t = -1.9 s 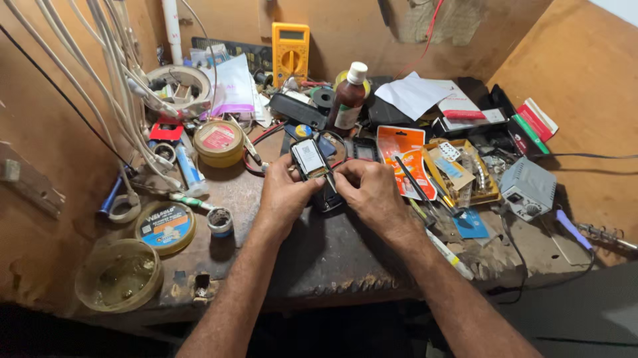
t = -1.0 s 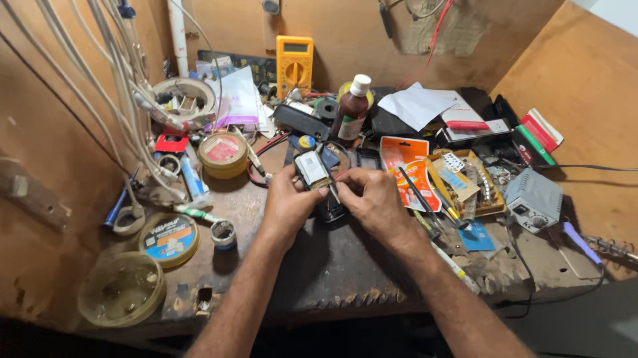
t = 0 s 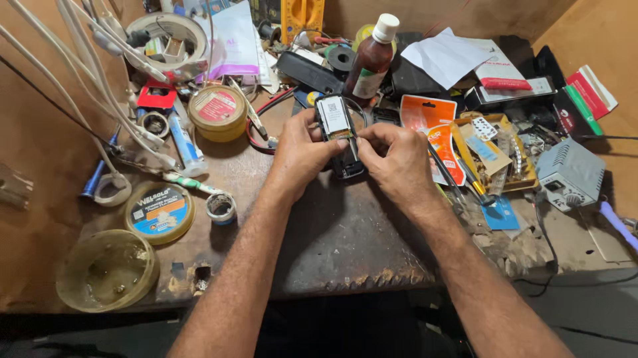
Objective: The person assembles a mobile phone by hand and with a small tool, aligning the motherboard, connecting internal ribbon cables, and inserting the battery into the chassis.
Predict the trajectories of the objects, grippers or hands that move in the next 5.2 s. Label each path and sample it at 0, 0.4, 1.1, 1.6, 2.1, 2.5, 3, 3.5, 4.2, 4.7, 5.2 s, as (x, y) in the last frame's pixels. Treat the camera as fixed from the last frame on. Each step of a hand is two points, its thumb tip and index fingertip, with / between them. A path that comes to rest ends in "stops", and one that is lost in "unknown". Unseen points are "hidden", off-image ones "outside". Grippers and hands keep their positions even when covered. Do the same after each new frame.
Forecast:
right hand: (359, 140)/(358, 136) (355, 146)/(356, 142) (359, 143)/(356, 144) (355, 145)/(358, 141) (357, 147)/(357, 145) (356, 137)/(353, 143) (355, 139)/(355, 142) (357, 144)/(357, 146) (362, 122)/(360, 110) (336, 167)/(361, 130) (347, 172)/(361, 120)

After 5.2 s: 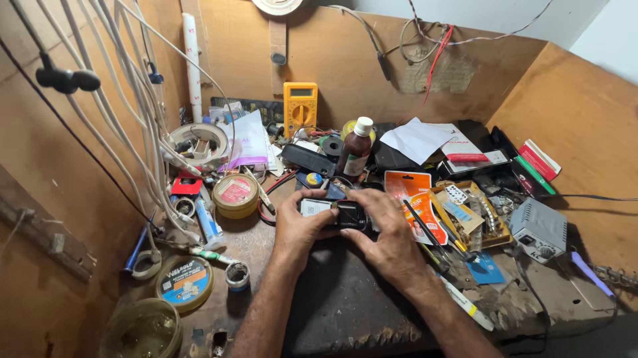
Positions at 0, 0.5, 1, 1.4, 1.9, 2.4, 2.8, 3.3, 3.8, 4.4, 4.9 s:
left hand: (335, 211)/(326, 193) (335, 212)/(329, 196) (335, 213)/(328, 198) (335, 214)/(329, 199) (326, 207)/(327, 202) (322, 202)/(320, 199) stops
right hand: (344, 235)/(352, 193) (342, 234)/(341, 203) (343, 235)/(342, 205) (343, 235)/(343, 207) (344, 235)/(343, 203) (343, 233)/(335, 203) (341, 233)/(333, 203) (340, 198)/(340, 194) (345, 193)/(344, 187) (344, 201)/(347, 194) (341, 204)/(343, 197)

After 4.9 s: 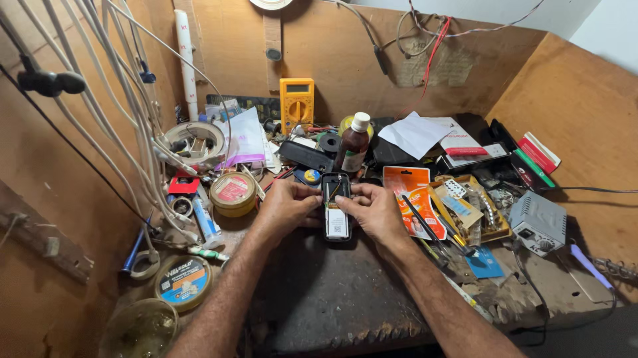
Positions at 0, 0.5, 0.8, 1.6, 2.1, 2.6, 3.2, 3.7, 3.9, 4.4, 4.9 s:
open black mobile phone with board and screen: (337, 207) (336, 208) (334, 207) (336, 209) (339, 209) (340, 210) (339, 210) (336, 218) stops

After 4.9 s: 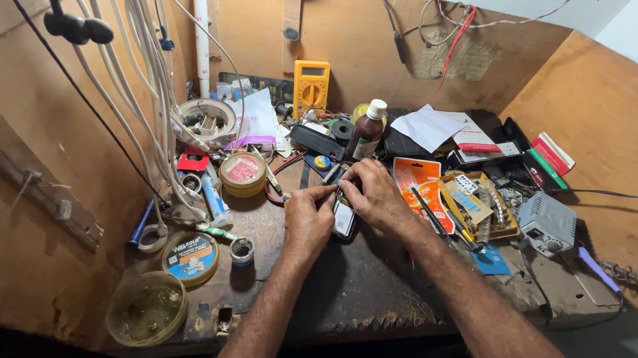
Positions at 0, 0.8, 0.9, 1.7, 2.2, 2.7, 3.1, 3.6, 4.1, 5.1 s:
right hand: (342, 185)/(347, 182) (345, 182)/(351, 178) (353, 181)/(356, 176) (361, 211)/(342, 190) (359, 209)/(341, 190) (366, 203)/(341, 188) (366, 204)/(345, 189) (365, 201)/(341, 185) (370, 204)/(362, 189) (358, 193)/(359, 187)

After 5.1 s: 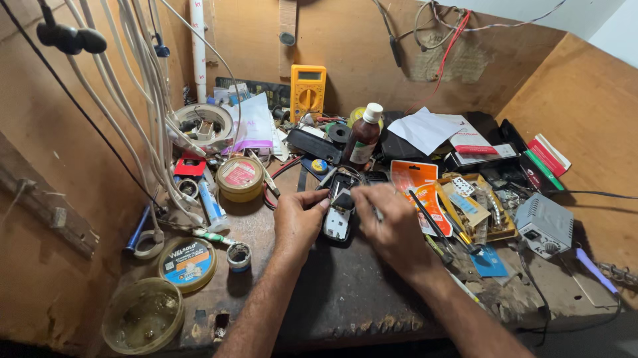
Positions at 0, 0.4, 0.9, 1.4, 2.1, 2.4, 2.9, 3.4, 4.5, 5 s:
left hand: (327, 201)/(325, 191) (326, 202)/(326, 191) (334, 202)/(333, 195) (340, 213)/(339, 212) (341, 213)/(339, 213) (327, 197)/(329, 197) (327, 196)/(326, 195) (329, 201)/(325, 203) stops
right hand: (355, 198)/(356, 192) (369, 178)/(368, 174) (352, 204)/(349, 200) (352, 211)/(348, 206) (352, 211)/(346, 207) (353, 213)/(347, 208) (350, 216)/(345, 210) (349, 219)/(348, 207) (334, 204)/(344, 184) (334, 203)/(344, 186)

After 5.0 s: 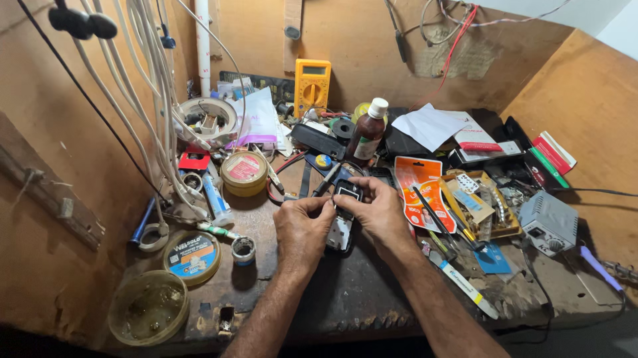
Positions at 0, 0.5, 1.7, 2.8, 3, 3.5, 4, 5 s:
right hand: (338, 199)/(348, 182) (337, 198)/(348, 183) (340, 194)/(342, 180) (339, 195)/(340, 183) (338, 194)/(338, 184) (363, 184)/(363, 173) (420, 203)/(421, 193) (351, 239)/(370, 215)

